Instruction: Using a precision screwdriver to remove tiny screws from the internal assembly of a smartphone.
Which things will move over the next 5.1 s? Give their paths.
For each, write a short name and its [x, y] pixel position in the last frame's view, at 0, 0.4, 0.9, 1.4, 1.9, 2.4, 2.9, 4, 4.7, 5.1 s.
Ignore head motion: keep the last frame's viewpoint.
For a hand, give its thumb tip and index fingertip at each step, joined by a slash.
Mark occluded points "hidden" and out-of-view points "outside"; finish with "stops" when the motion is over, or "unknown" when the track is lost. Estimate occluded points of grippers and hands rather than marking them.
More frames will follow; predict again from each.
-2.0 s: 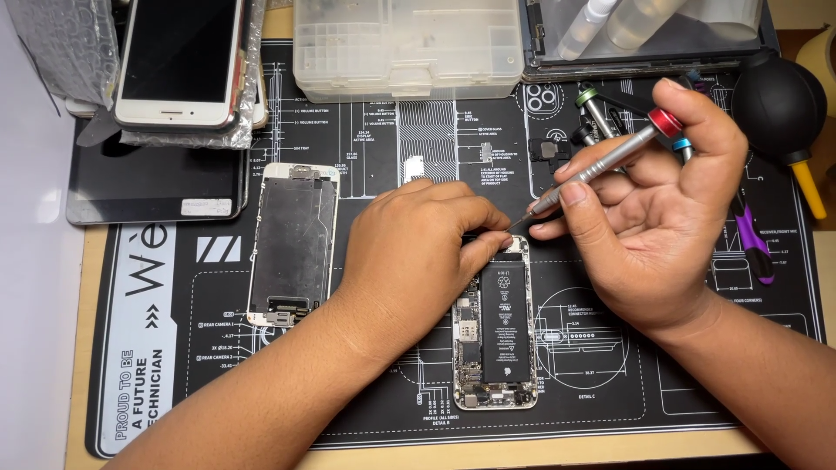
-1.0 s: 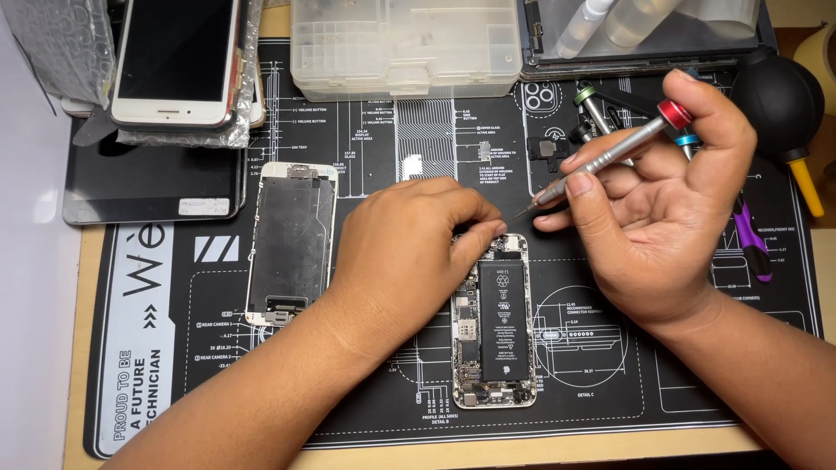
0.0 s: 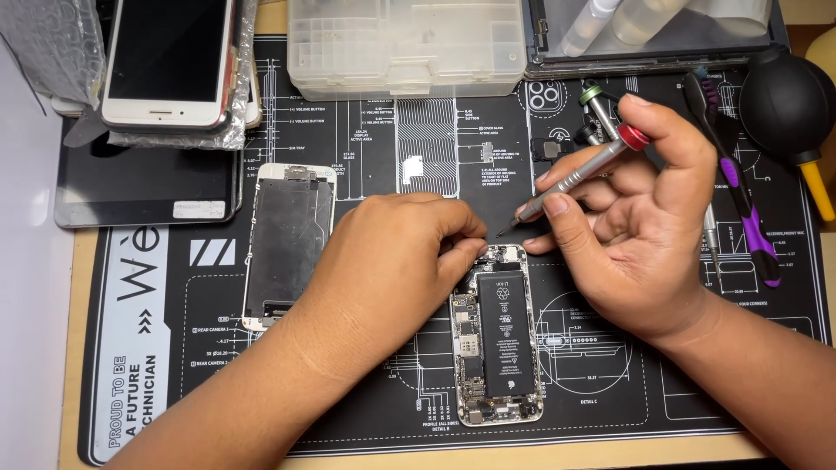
silver precision screwdriver with red cap: [577, 176] [577, 175] [579, 172] [580, 173] [580, 172] [580, 201] [569, 208] [540, 240] stops
right hand: [551, 207]/[627, 116] [552, 203]/[626, 111] [556, 197]/[631, 102] [552, 198]/[629, 105] [554, 197]/[632, 104] [558, 223]/[637, 147] [547, 231]/[615, 156] [521, 257]/[564, 223] [517, 259]/[568, 205] [523, 254]/[564, 211]

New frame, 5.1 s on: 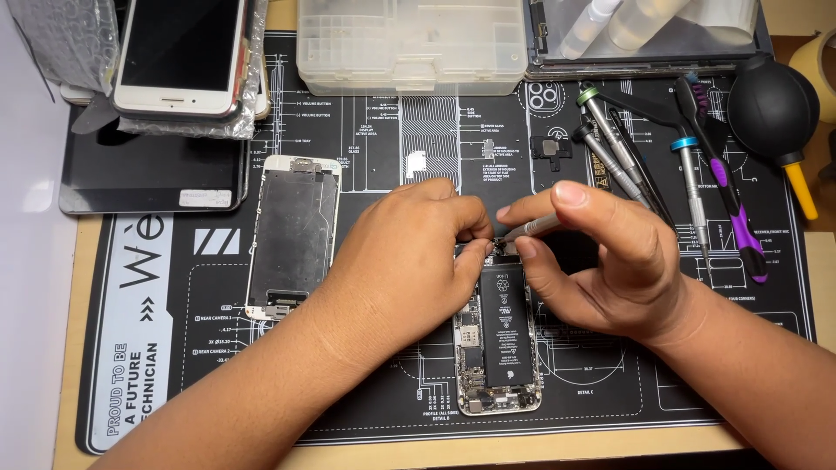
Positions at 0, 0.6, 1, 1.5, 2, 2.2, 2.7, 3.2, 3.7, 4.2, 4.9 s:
silver precision screwdriver with red cap: [538, 225] [531, 231] [532, 237] [535, 232] [551, 235] [653, 154] [650, 125] [648, 124] [648, 125] [654, 130] [637, 138]
left hand: [479, 239]/[476, 243] [478, 242]/[475, 241] [479, 242]/[477, 248] [479, 239]/[487, 238] [468, 228]/[481, 231] stops
right hand: [525, 243]/[568, 196] [531, 240]/[555, 207] [514, 246]/[558, 222] [513, 247]/[557, 211] [531, 253]/[594, 214] [622, 166]/[760, 93] [629, 138]/[725, 56] [627, 136]/[724, 54] [630, 138]/[719, 55] [640, 147]/[731, 58] [609, 138]/[689, 68]

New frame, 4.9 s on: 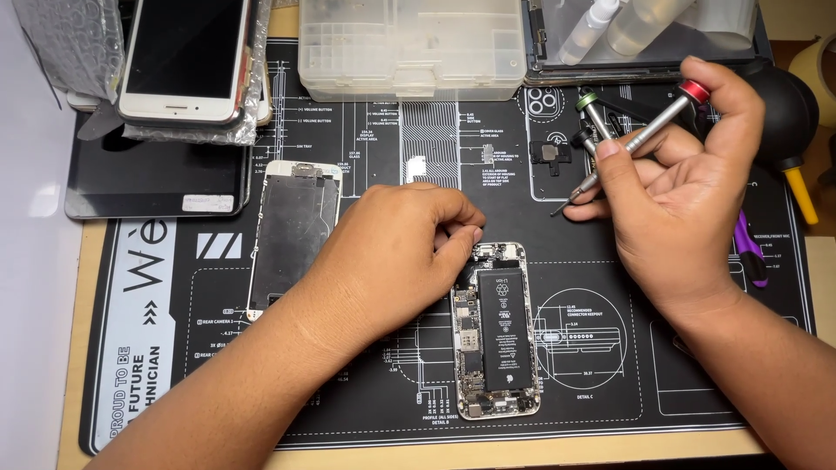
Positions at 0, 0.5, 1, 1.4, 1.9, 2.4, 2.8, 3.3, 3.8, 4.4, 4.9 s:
silver precision screwdriver with red cap: [635, 144] [631, 143] [636, 144] [567, 231] [536, 237] [527, 230] [517, 237] [503, 240] [510, 230] [502, 241] [511, 231]
left hand: [465, 232]/[481, 232] [467, 232]/[482, 232] [465, 234]/[483, 232] [457, 240]/[480, 236] [452, 241]/[477, 239] [452, 241]/[478, 241] [452, 241]/[476, 241] [449, 241]/[476, 241] [448, 237]/[477, 235] [451, 242]/[478, 242] [455, 257]/[479, 242]
right hand: [607, 143]/[686, 75] [601, 142]/[685, 72] [607, 144]/[693, 75] [530, 245]/[623, 211] [513, 254]/[585, 214] [507, 257]/[570, 201] [493, 262]/[543, 215] [492, 253]/[521, 224] [498, 251]/[530, 200] [495, 250]/[522, 223] [495, 251]/[531, 203]

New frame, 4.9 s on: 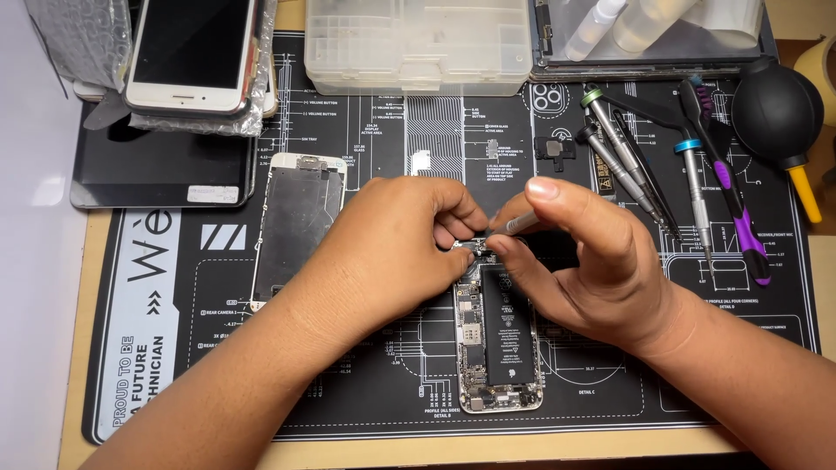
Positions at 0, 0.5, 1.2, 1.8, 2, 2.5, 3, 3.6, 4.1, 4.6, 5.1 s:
silver precision screwdriver with red cap: [519, 223] [519, 223] [522, 239] [689, 106] [725, 111] [592, 168] [592, 162] [621, 195] [577, 255] [591, 267] [521, 316]
small black phone speaker module: [556, 150] [556, 150] [556, 150] [556, 150] [556, 150] [556, 150] [551, 148] [573, 175] [521, 219] [478, 238] [472, 242]
left hand: [461, 251]/[485, 236] [455, 249]/[484, 236] [455, 248]/[484, 238] [459, 235]/[482, 234] [462, 234]/[483, 232] [457, 233]/[482, 232] [461, 235]/[483, 231] [489, 211]/[500, 196] [520, 232]/[520, 234] [461, 227]/[482, 225] [456, 221]/[474, 219]
right hand: [501, 244]/[540, 194] [503, 243]/[542, 193] [507, 254]/[550, 222] [648, 122]/[799, 37] [688, 129]/outside [583, 173]/[567, 122] [579, 169]/[573, 139] [588, 182]/[601, 179] [526, 256]/[534, 206] [529, 254]/[534, 249] [492, 294]/[470, 272]

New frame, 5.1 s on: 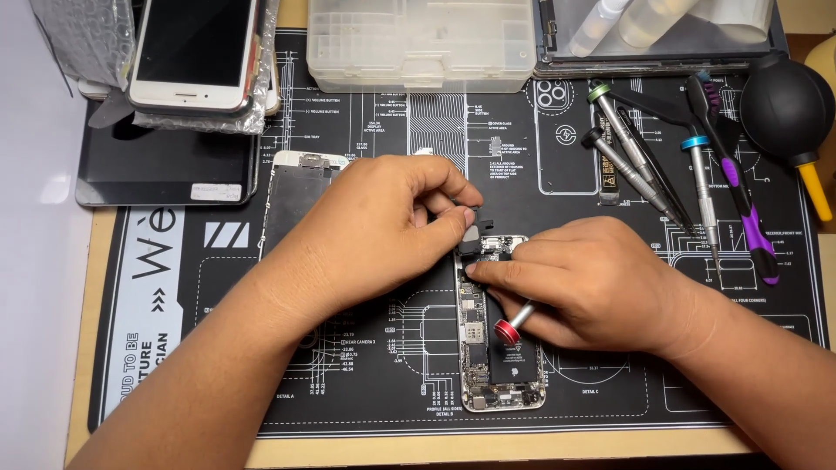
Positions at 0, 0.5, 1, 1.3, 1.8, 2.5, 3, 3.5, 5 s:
silver precision screwdriver with red cap: [524, 315] [514, 315] [538, 288] [542, 284] [541, 285] [542, 262] [539, 291] [542, 293] [529, 308]
small black phone speaker module: [474, 240] [476, 242] [473, 255] [469, 264] stops
left hand: [458, 219]/[477, 217] [464, 227]/[477, 225] [475, 234]/[480, 225] [471, 246]/[479, 247] [478, 256]/[482, 239] [473, 252]/[486, 241] [469, 242]/[481, 234] [467, 245]/[482, 237] [474, 256]/[475, 242]
right hand: [495, 292]/[473, 271] [486, 294]/[487, 277] [504, 267]/[502, 259] [505, 264]/[502, 257] [505, 267]/[499, 257] [509, 248]/[504, 240] [506, 274]/[504, 267] [509, 274]/[510, 266] [509, 292]/[486, 268]

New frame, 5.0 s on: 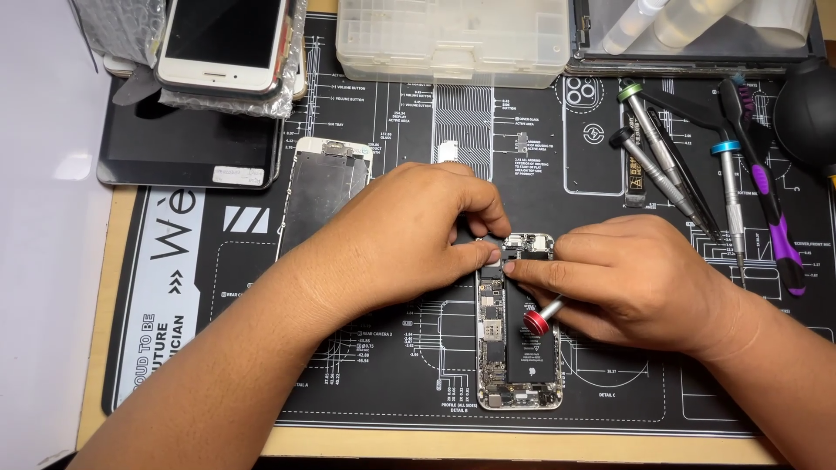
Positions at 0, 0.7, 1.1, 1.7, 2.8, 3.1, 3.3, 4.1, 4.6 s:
silver precision screwdriver with red cap: [553, 308] [567, 286] [563, 286] [556, 279] [544, 275] stops
left hand: [497, 253]/[498, 238] [497, 251]/[500, 244] [490, 235]/[510, 215] [486, 230]/[492, 239] [482, 232]/[488, 244] [495, 238]/[492, 242] [503, 243]/[496, 242] [494, 249]/[489, 242] [488, 248]/[485, 248]
right hand: [532, 290]/[510, 265] [538, 266]/[528, 250] [533, 268]/[523, 249] [522, 260]/[523, 253] [522, 266]/[527, 257] [520, 264]/[529, 254] [521, 263]/[534, 253] [522, 266]/[528, 259] [528, 266]/[526, 261]

